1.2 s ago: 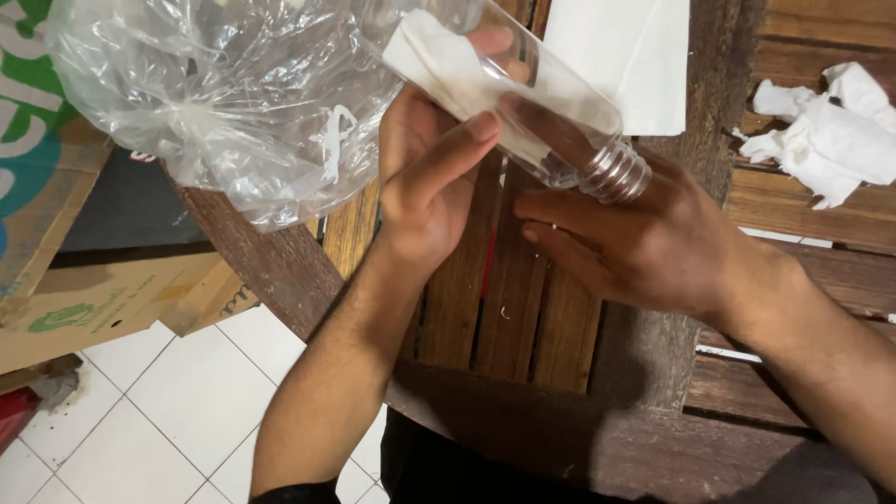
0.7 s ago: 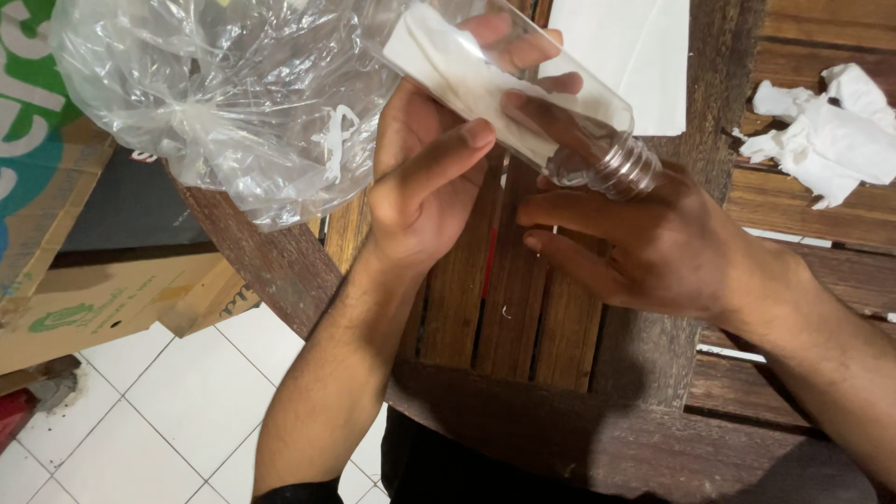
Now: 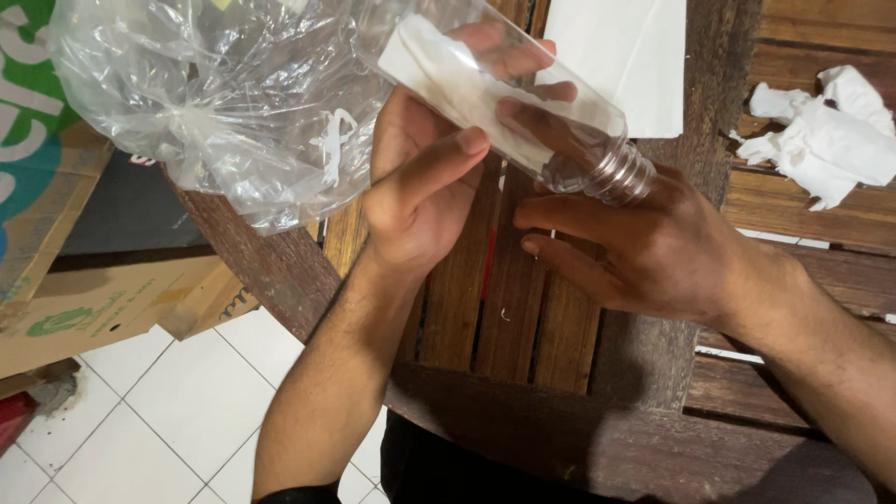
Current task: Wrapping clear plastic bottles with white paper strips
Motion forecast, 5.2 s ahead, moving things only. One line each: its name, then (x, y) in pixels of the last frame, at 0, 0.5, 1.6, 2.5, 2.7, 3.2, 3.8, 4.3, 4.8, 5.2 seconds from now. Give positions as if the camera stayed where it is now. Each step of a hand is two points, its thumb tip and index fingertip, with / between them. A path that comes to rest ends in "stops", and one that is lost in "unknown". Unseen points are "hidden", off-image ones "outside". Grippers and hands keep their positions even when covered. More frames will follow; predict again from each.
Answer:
clear plastic bottle: (507, 98) (505, 101) (517, 95) (508, 96) (508, 96) (527, 89) (532, 78) stops
folded white paper strip: (462, 87) (458, 89) (463, 87) (458, 87) (458, 87) (472, 77) (488, 58) (491, 59) (488, 59) (488, 66)
left hand: (489, 145)/(502, 34) (488, 139)/(495, 36) (501, 134)/(491, 50) (495, 133)/(493, 37) (492, 134)/(496, 37) (493, 131)/(517, 51) (477, 113)/(516, 37) (484, 103)/(505, 29) (484, 105)/(494, 29) (483, 109)/(494, 38)
right hand: (524, 241)/(518, 222) (526, 235)/(520, 220) (545, 242)/(537, 211) (539, 242)/(527, 213) (538, 239)/(527, 211) (549, 207)/(532, 195) (548, 233)/(546, 204) (542, 234)/(530, 208) (541, 215)/(533, 204) (541, 209)/(532, 207)

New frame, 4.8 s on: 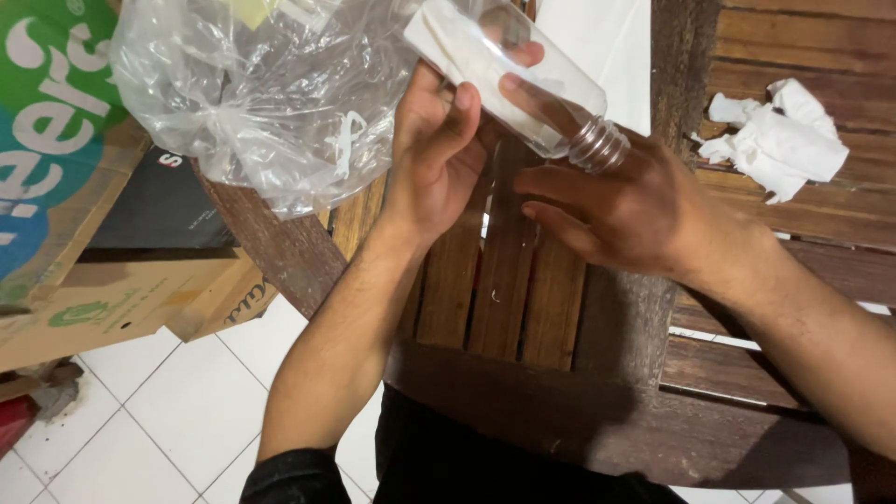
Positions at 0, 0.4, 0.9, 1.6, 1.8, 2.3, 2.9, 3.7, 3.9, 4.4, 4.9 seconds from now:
clear plastic bottle: (515, 77) (514, 82) (513, 84) (522, 84) (520, 84) (516, 83) (508, 87) (511, 84) (508, 85) (499, 83) outside
folded white paper strip: (479, 66) (479, 71) (480, 72) (489, 74) (485, 74) (482, 69) (477, 74) (479, 71) (476, 73) (464, 71) outside
left hand: (475, 100)/(485, 43) (474, 103)/(484, 49) (472, 103)/(485, 53) (472, 107)/(482, 50) (466, 101)/(479, 50) (462, 101)/(477, 52) (462, 103)/(469, 53) (462, 92)/(476, 42) (456, 97)/(471, 47) (477, 100)/(496, 26) outside
right hand: (527, 201)/(519, 190) (526, 195)/(518, 192) (519, 196)/(516, 187) (524, 198)/(523, 187) (521, 203)/(519, 186) (526, 193)/(520, 182) (524, 194)/(520, 185) (525, 188)/(521, 181) (525, 188)/(524, 184) (517, 182)/(506, 187) (489, 154)/(488, 140)

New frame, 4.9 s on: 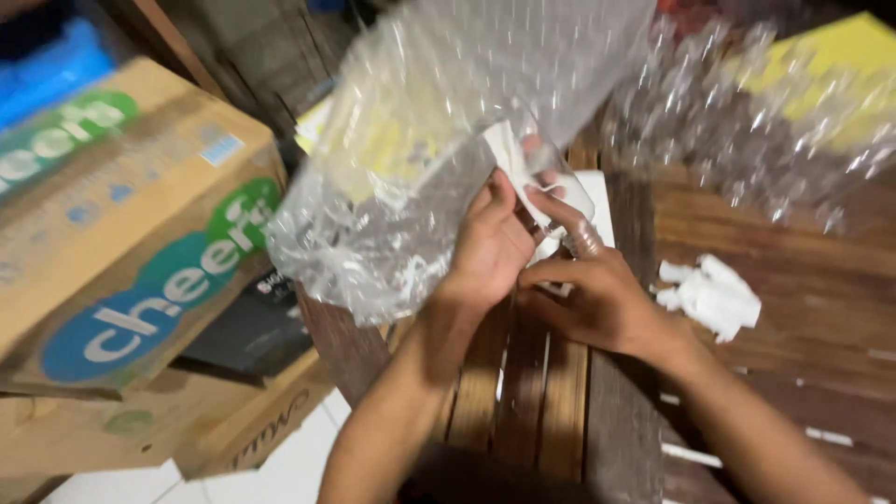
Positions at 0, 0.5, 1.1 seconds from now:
clear plastic bottle: (540, 179) (550, 136) (516, 135)
folded white paper strip: (517, 174) (534, 134) (521, 149)
left hand: (498, 173)/(542, 152) (521, 143)/(547, 108) (490, 120)/(510, 113)
right hand: (525, 302)/(526, 295) (564, 282)/(547, 265) (530, 251)/(526, 243)

